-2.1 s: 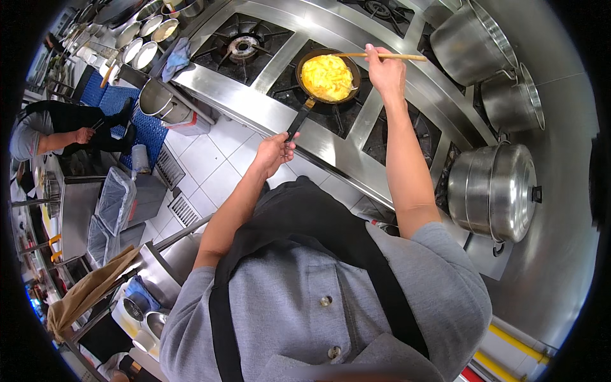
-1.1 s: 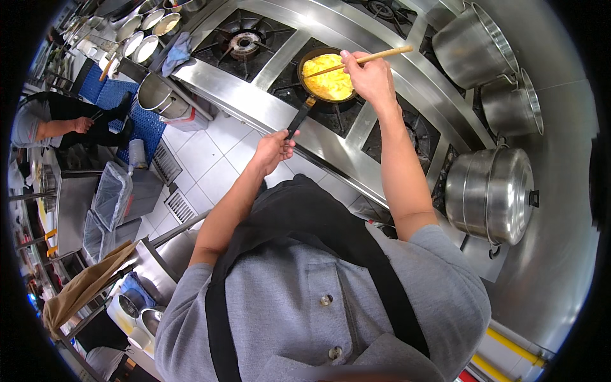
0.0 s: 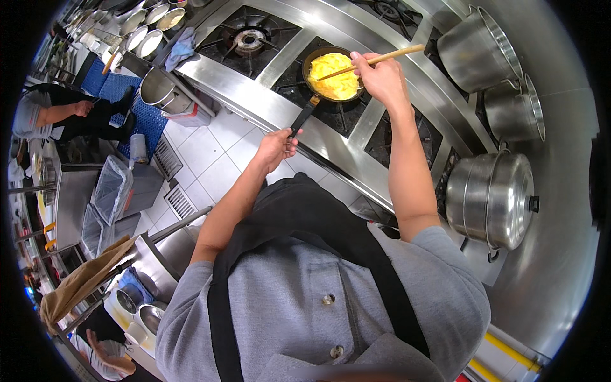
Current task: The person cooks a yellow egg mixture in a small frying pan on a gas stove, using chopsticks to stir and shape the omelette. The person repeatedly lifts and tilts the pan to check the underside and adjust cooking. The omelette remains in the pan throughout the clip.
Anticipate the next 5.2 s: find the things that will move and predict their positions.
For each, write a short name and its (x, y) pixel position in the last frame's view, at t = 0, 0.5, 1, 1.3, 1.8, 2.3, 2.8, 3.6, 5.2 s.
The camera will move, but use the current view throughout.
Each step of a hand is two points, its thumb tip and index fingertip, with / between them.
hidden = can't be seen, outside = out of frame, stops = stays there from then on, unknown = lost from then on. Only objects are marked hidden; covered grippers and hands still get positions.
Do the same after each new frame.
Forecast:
long wooden chopsticks: (370, 61) (392, 75) (377, 74) (403, 75) (395, 69) (404, 64) (385, 63) (394, 64) (403, 80)
left hand: (290, 130)/(301, 134) (289, 130)/(301, 133) (289, 130)/(301, 133) (289, 130)/(301, 133) (289, 129)/(302, 133) (289, 130)/(301, 133) (289, 129)/(301, 133) (289, 130)/(300, 133) (309, 114)/(307, 123)
right hand: (357, 55)/(361, 66) (377, 65)/(380, 75) (367, 67)/(368, 70) (391, 66)/(389, 76) (382, 61)/(384, 70) (388, 58)/(394, 70) (373, 57)/(373, 65) (381, 57)/(382, 68) (396, 71)/(393, 80)

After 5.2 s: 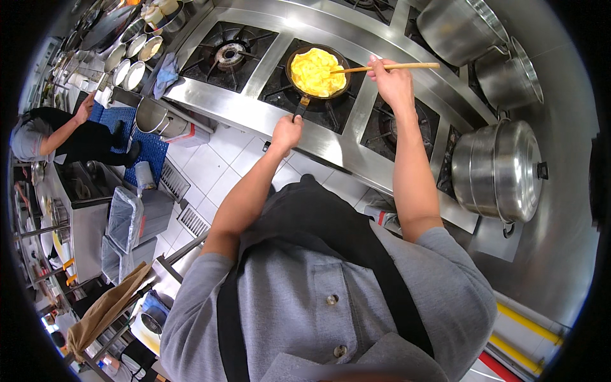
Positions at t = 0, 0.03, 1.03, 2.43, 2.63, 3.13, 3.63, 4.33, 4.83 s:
long wooden chopsticks: (385, 67) (386, 67) (361, 157) (378, 102) (372, 104) (366, 109) (373, 103) (382, 122) (367, 155)
left hand: (299, 117)/(299, 127) (300, 118)/(300, 128) (304, 123)/(307, 132) (303, 129)/(307, 138) (302, 129)/(305, 138) (304, 122)/(307, 132) stops
right hand: (375, 59)/(374, 68) (375, 60)/(375, 69) (365, 169)/(364, 157) (373, 94)/(373, 95) (366, 95)/(366, 95) (358, 100)/(358, 98) (363, 94)/(362, 96) (377, 115)/(377, 110) (367, 156)/(369, 146)

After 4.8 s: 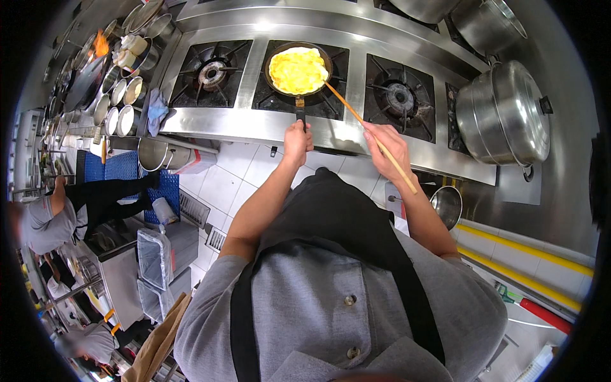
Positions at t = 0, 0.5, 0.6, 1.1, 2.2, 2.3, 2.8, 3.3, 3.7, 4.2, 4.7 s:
small frying pan with omelette: (298, 71) (299, 70) (300, 69) (300, 70) (300, 69) (300, 69) (300, 69) (309, 78) (313, 71) (301, 70) (297, 64)
long wooden chopsticks: (370, 134) (374, 137) (373, 133) (374, 142) (437, 220) (441, 238) stops
left hand: (301, 122)/(308, 127) (299, 123)/(305, 126) (299, 122)/(306, 126) (291, 124)/(304, 128) (236, 199)/(231, 205) (235, 204)/(233, 211) (240, 230)/(240, 232) (228, 239)/(228, 241) (232, 240)/(229, 238) (230, 241)/(227, 238) (230, 246)/(226, 244)
right hand: (372, 135)/(371, 125) (369, 132)/(369, 122) (369, 133)/(369, 122) (363, 140)/(363, 131) (439, 222)/(434, 217) (437, 222)/(430, 216) (339, 143)/(330, 148) (309, 118)/(302, 130) (315, 112)/(309, 125) (302, 113)/(298, 123) (299, 108)/(295, 121)

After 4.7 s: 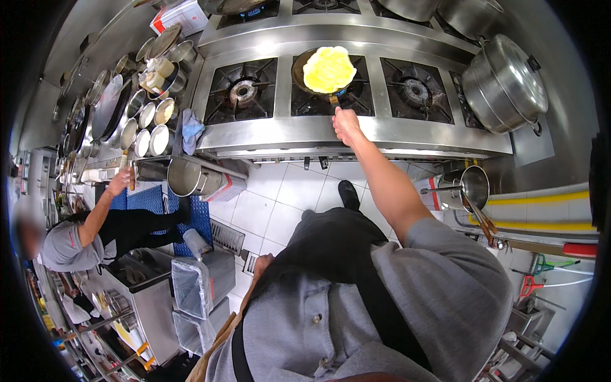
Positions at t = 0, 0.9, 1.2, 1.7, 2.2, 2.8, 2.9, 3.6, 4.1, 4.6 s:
small frying pan with omelette: (325, 72) (349, 8) (341, 38) (330, 71) (331, 75) (332, 76) (332, 77) (327, 81) stops
blue cloth: (192, 130) (192, 130) (192, 130) (192, 130) (192, 130) (192, 130) (192, 130) (192, 130) (189, 130) (297, 206)
left hand: (277, 262)/(273, 260) (265, 242)/(267, 246) (272, 251)/(274, 256) (279, 256)/(277, 261) (280, 260)/(282, 264) (279, 257)/(280, 259) (280, 259)/(280, 259) (221, 175)/(220, 179) (204, 137)/(193, 133) (284, 197)/(286, 194)
right hand: (336, 108)/(335, 121) (365, 53)/(364, 65) (360, 76)/(359, 89) (347, 101)/(347, 110) (342, 108)/(340, 118) (345, 110)/(345, 122) (346, 110)/(345, 121) (377, 123)/(368, 136) (411, 230)/(415, 237) (313, 201)/(317, 183)

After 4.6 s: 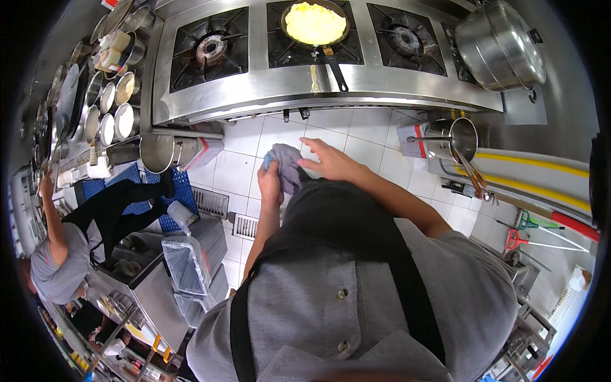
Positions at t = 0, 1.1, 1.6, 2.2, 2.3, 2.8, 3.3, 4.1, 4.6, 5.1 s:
blue cloth: (285, 166) (163, 103) stops
white paper towel: hidden hidden hidden hidden hidden hidden outside hidden (276, 308) (370, 121)
left hand: (270, 158)/(272, 154) (285, 221)/(275, 214) outside outside outside outside unknown
right hand: (305, 162)/(306, 141) (318, 166)/(315, 159) (279, 271)/(270, 265) (220, 357)/(215, 350) (207, 374)/(203, 367) outside outside unknown

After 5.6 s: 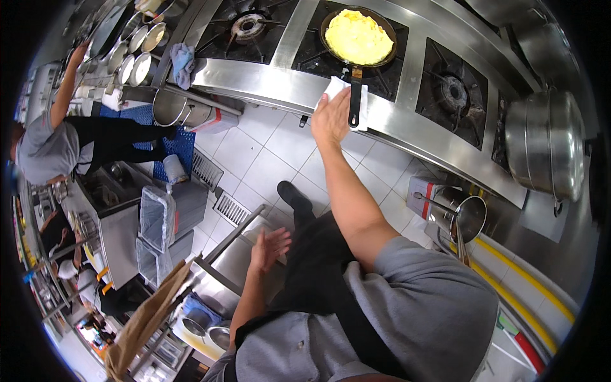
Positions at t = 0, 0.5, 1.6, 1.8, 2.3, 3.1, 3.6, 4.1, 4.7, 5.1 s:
white paper towel: (345, 101) (324, 95) (364, 162) (380, 143) (268, 94) (190, 172) (147, 226) hidden hidden hidden
left hand: (263, 227)/(285, 230) (237, 211)/(258, 217) (321, 165)/(336, 172) (312, 183)/(319, 184) (223, 199)/(224, 203) (181, 169)/(191, 165) (141, 220)/(146, 220) (252, 172)/(256, 172) (244, 220)/(241, 218) (243, 209)/(241, 208)
right hand: (327, 96)/(352, 88) (309, 98)/(313, 84) (360, 168)/(360, 169) (370, 142)/(368, 141) (274, 104)/(274, 96) (193, 179)/(187, 173) (355, 167)/(355, 169) (338, 88)/(332, 95) (360, 80)/(354, 96) (360, 78)/(354, 91)

